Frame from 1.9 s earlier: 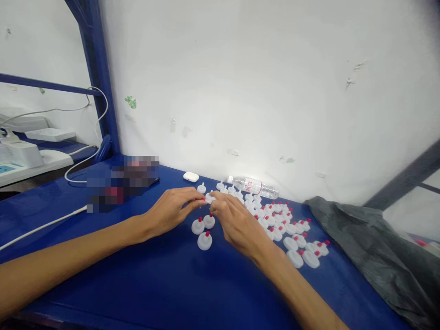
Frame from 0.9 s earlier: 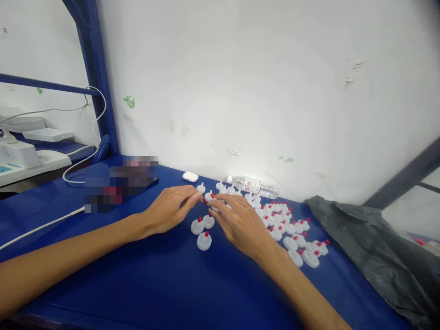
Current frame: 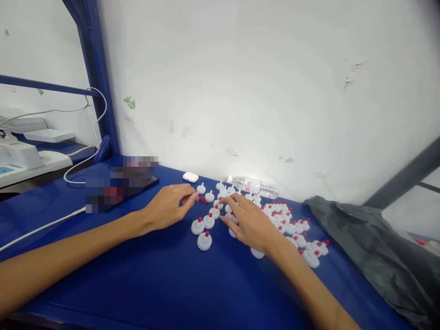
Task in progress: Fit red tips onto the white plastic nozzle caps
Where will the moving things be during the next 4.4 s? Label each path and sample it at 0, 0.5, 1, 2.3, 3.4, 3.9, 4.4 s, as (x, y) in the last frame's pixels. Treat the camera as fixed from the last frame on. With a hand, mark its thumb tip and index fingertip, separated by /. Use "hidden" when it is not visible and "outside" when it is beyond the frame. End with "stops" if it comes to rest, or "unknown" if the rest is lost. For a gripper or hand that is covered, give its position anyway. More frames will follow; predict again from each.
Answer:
white plastic nozzle cap: hidden hidden hidden (257, 194) (214, 206) (214, 203) (214, 200)
left hand: (196, 194)/(193, 205) (197, 196)/(192, 208) (193, 195)/(197, 195) (188, 197)/(192, 201) unknown
right hand: (224, 216)/(218, 205) (220, 212)/(218, 209) (252, 191)/(246, 195) (262, 198)/(257, 194) (209, 215)/(207, 202) unknown

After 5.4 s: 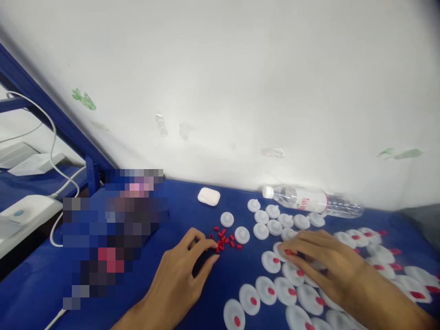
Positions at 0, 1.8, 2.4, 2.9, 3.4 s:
white plastic nozzle cap: hidden (267, 281) (247, 294) (270, 264) (291, 237)
left hand: (211, 250)/(217, 248) (224, 270)/(232, 270) (228, 292)/(239, 288) (223, 291)/(237, 294) (217, 257)/(224, 253)
right hand: (292, 251)/(276, 252) (273, 286)/(269, 268) (248, 298)/(241, 292) unknown

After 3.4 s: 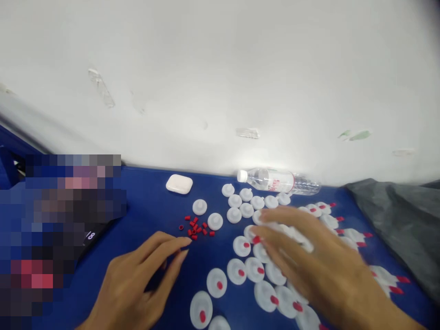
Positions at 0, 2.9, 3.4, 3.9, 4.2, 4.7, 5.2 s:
white plastic nozzle cap: (261, 218) (276, 218) stops
white plastic nozzle cap: (283, 199) hidden hidden (269, 217) (294, 206) (308, 213) hidden
small red tip: hidden hidden hidden (258, 216) (293, 199) hidden hidden

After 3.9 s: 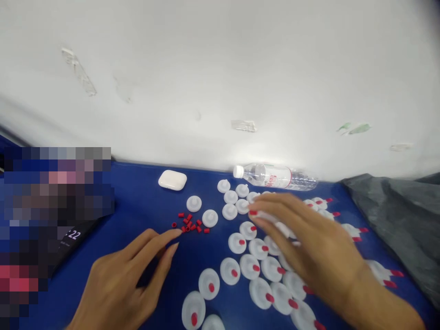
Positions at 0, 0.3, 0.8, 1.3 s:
white plastic nozzle cap: (265, 214) (290, 202) (304, 209) hidden
small red tip: (253, 213) (289, 195) hidden hidden
left hand: (173, 248)/(182, 236) (175, 246)/(191, 226) unknown
right hand: (262, 223)/(244, 213) (288, 191)/(288, 198) (279, 202)/(272, 197) (269, 211)/(258, 196)

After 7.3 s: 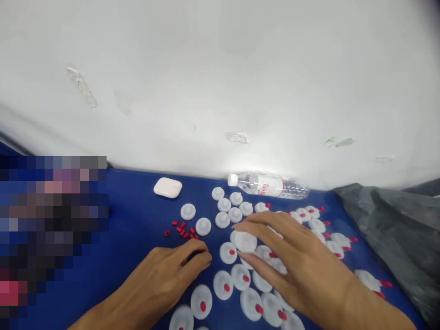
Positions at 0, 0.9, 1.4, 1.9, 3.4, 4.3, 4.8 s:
white plastic nozzle cap: (245, 240) (229, 262) (221, 272) (219, 270) hidden (256, 233) (256, 233)
white plastic nozzle cap: (246, 208) (246, 208) (246, 208) (246, 208) (245, 221) (226, 262) (216, 284)
small red tip: hidden hidden (206, 264) (205, 271) hidden (264, 231) (264, 231)
left hand: (193, 262)/(209, 260) (197, 265)/(219, 264) (199, 269)/(213, 267) (196, 276)/(212, 277) (200, 254)/(201, 253) (201, 267)/(210, 270) (195, 278)/(193, 298)
right hand: (249, 248)/(235, 227) (231, 266)/(213, 246) (224, 278)/(206, 256) (223, 281)/(203, 267) (252, 228)/(245, 228) unknown

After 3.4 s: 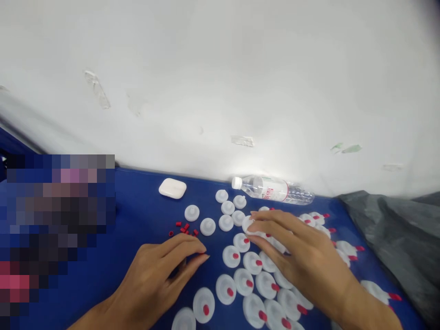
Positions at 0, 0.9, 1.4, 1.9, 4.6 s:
white plastic nozzle cap: (250, 225) (230, 265) (219, 287) (228, 262) (252, 217)
small red tip: hidden (205, 269) (204, 278) (210, 262) (256, 213)
left hand: (204, 256)/(205, 255) (206, 268)/(214, 272) (198, 280)/(196, 300) (205, 265)/(211, 263) (198, 260)/(209, 244)

